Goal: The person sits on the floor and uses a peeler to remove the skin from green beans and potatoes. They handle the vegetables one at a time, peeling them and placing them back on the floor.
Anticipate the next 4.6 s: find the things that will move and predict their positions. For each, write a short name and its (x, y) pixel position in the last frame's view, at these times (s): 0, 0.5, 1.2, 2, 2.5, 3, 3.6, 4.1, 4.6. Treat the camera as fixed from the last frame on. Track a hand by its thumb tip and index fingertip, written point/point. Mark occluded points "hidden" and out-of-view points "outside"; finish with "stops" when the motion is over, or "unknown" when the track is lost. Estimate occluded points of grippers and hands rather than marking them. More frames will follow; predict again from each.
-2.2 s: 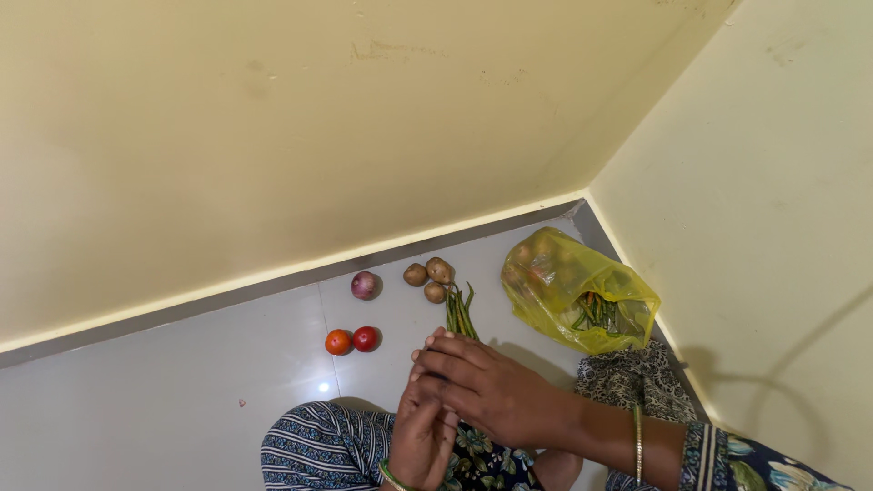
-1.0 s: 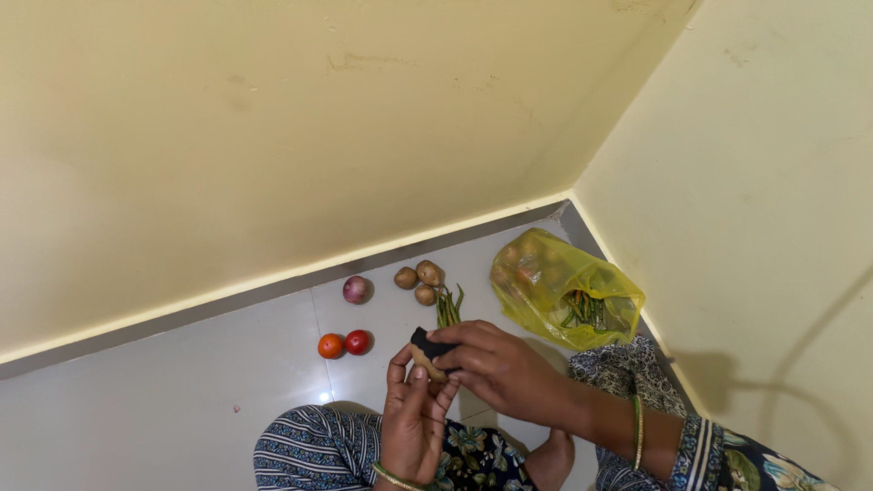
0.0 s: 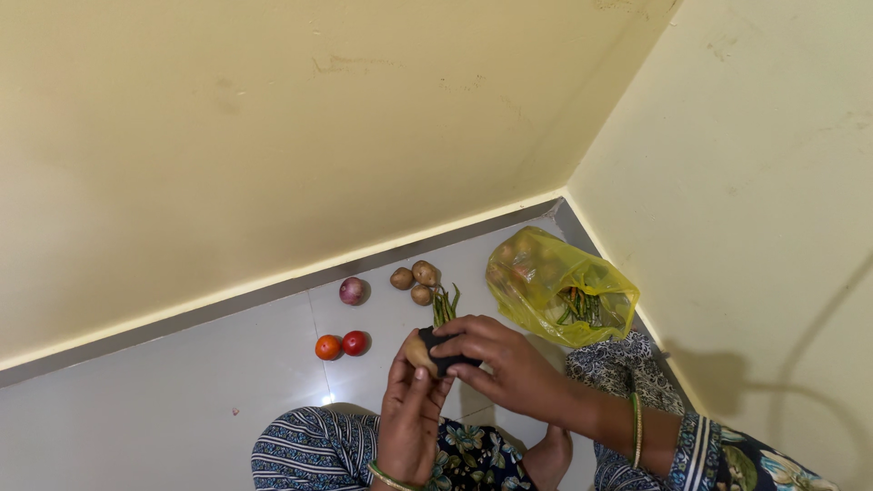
light brown potato: (421, 356) (452, 372) (454, 373) (430, 354) (452, 366) (440, 358) (437, 355) (465, 371) (428, 352)
small black peeling tool: (446, 349) (461, 341) (465, 358) (458, 370) (470, 336) (461, 354) (466, 348) (470, 346) (463, 363)
left hand: (421, 369)/(420, 337) (442, 380)/(447, 350) (447, 383)/(442, 347) (429, 376)/(422, 341) (441, 381)/(440, 347) (441, 377)/(436, 345) (427, 371)/(425, 345) (455, 383)/(453, 351) (422, 370)/(419, 347)
right hand: (451, 373)/(438, 352) (457, 352)/(448, 335) (452, 368)/(447, 348) (448, 382)/(441, 359) (460, 341)/(453, 329) (453, 374)/(442, 358) (457, 357)/(447, 343) (460, 350)/(449, 342) (455, 372)/(444, 359)

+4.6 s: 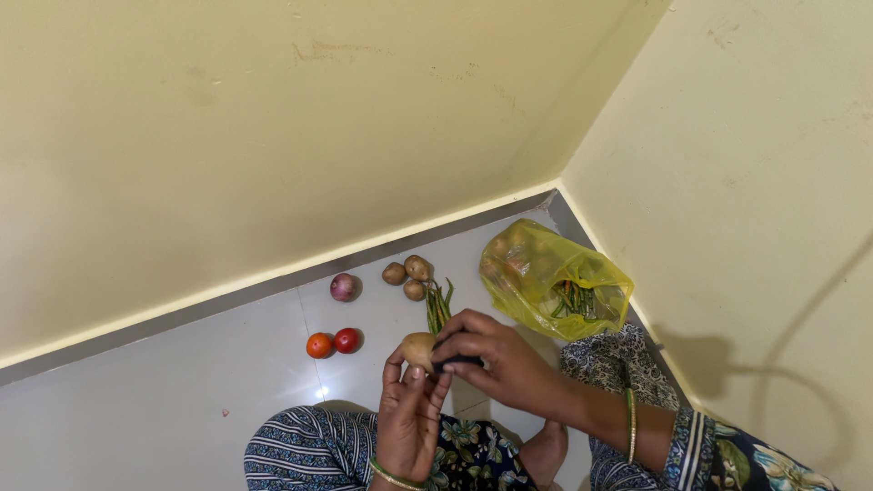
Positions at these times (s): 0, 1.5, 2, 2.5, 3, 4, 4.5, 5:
light brown potato: (423, 351) (433, 356) (427, 352) (462, 370) (434, 354) (427, 358) (465, 377) (432, 357)
small black peeling tool: (458, 361) (466, 343) (461, 359) (470, 339) (466, 348) stops
left hand: (416, 369)/(413, 345) (422, 374)/(422, 347) (423, 370)/(419, 347) (454, 385)/(449, 348) (425, 371)/(416, 342) (418, 370)/(414, 347) (454, 384)/(446, 353) (422, 370)/(420, 353)
right hand: (450, 371)/(438, 357) (456, 352)/(447, 341) (453, 375)/(444, 361) (459, 343)/(451, 337) (456, 358)/(450, 344) stops

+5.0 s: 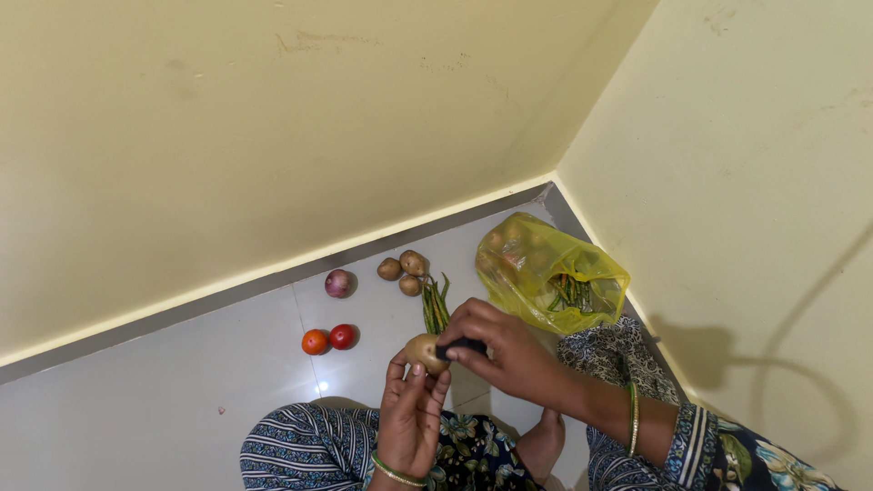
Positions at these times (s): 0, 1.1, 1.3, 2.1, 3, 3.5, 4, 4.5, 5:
light brown potato: (427, 353) (432, 353) (443, 363) (427, 352) (449, 362) (460, 376) (452, 362) (447, 365) (462, 367)
left hand: (417, 366)/(416, 349) (421, 366)/(421, 331) (432, 368)/(435, 334) (420, 362)/(426, 332) (433, 371)/(433, 340) (451, 376)/(446, 346) (439, 374)/(436, 341) (439, 372)/(434, 342) (450, 377)/(446, 342)

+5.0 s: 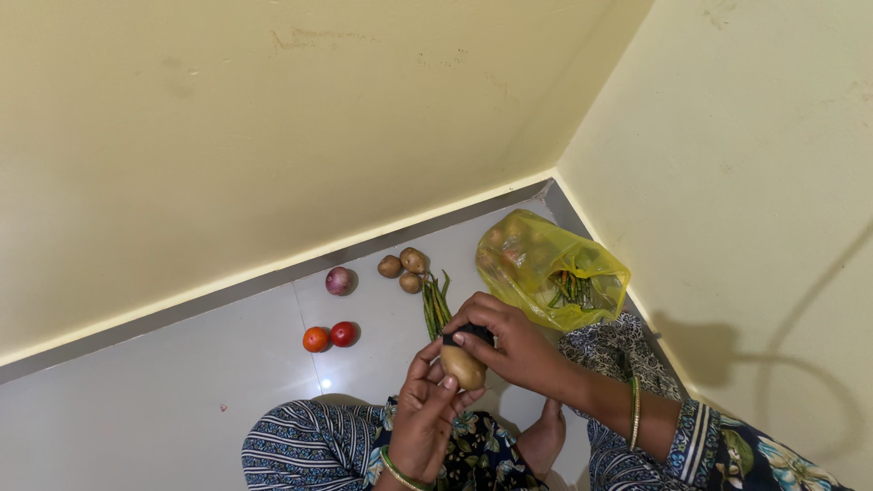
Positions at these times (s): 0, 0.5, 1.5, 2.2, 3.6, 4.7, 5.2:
light brown potato: (462, 366) (436, 353) (439, 351) (460, 366) (442, 355) stops
small black peeling tool: (469, 334) (462, 350) (465, 344) (470, 336) (468, 341) (468, 347) (466, 360)
left hand: (451, 376)/(446, 341) (434, 365)/(427, 338) (432, 367)/(424, 334) (449, 377)/(444, 339) (433, 367)/(430, 341) (426, 364)/(421, 343) (437, 369)/(428, 345)
right hand: (458, 341)/(452, 333) (451, 362)/(446, 347) (455, 351)/(448, 339) (458, 343)/(452, 334) (456, 351)/(451, 338) (456, 358)/(452, 343) (453, 370)/(450, 355)

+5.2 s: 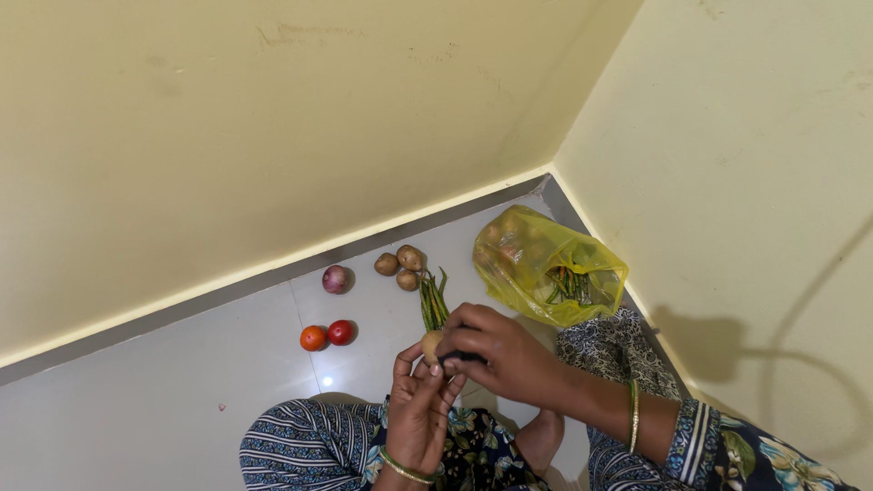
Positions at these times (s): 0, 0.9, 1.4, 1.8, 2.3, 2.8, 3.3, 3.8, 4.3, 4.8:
light brown potato: (435, 349) (451, 373) (460, 363) (440, 350) (463, 368) (433, 347) (453, 365) (452, 364) (446, 359) (463, 370)
small black peeling tool: (462, 357) (461, 353) (469, 332) (466, 344) (468, 340) (467, 339) (465, 348) stops
left hand: (435, 367)/(426, 343) (449, 371)/(441, 343) (447, 373)/(443, 342) (432, 363)/(427, 334) (453, 374)/(446, 337) (424, 361)/(418, 332) (446, 370)/(438, 337) (445, 371)/(439, 340) (440, 371)/(435, 338) (459, 379)/(449, 343)
right hand: (450, 367)/(446, 352) (454, 369)/(446, 351) (456, 340)/(450, 331) (453, 357)/(448, 341) (453, 348)/(449, 339) (454, 350)/(450, 336) (450, 358)/(448, 344) stops

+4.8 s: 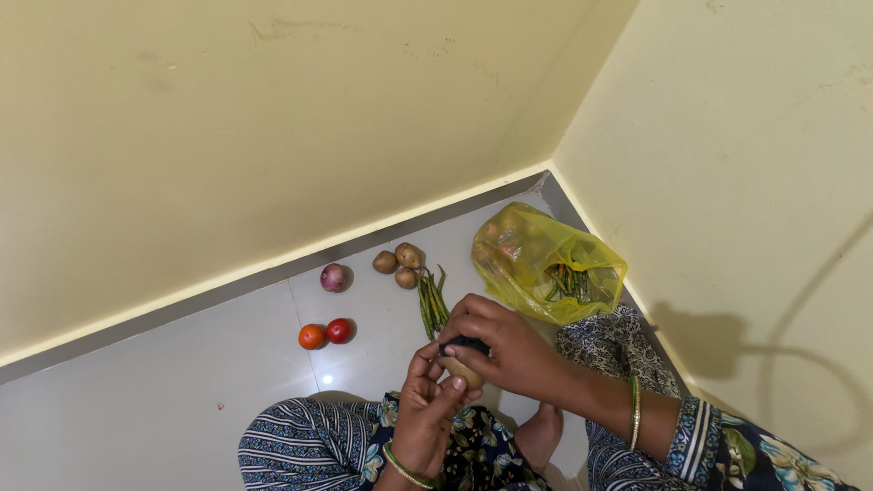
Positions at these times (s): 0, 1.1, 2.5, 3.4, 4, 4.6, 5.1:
light brown potato: (462, 368) (460, 363) (431, 347) (453, 361) (464, 369) (458, 359) (436, 349)
left hand: (459, 378)/(448, 341) (444, 370)/(450, 339) (418, 358)/(428, 329) (437, 369)/(444, 341) (457, 379)/(453, 341) (447, 371)/(445, 337) (430, 359)/(429, 336)
right hand: (450, 355)/(448, 343) (457, 337)/(450, 328) (450, 359)/(446, 344) (456, 342)/(451, 332) (451, 356)/(447, 342) (459, 338)/(453, 329) (452, 361)/(447, 345)

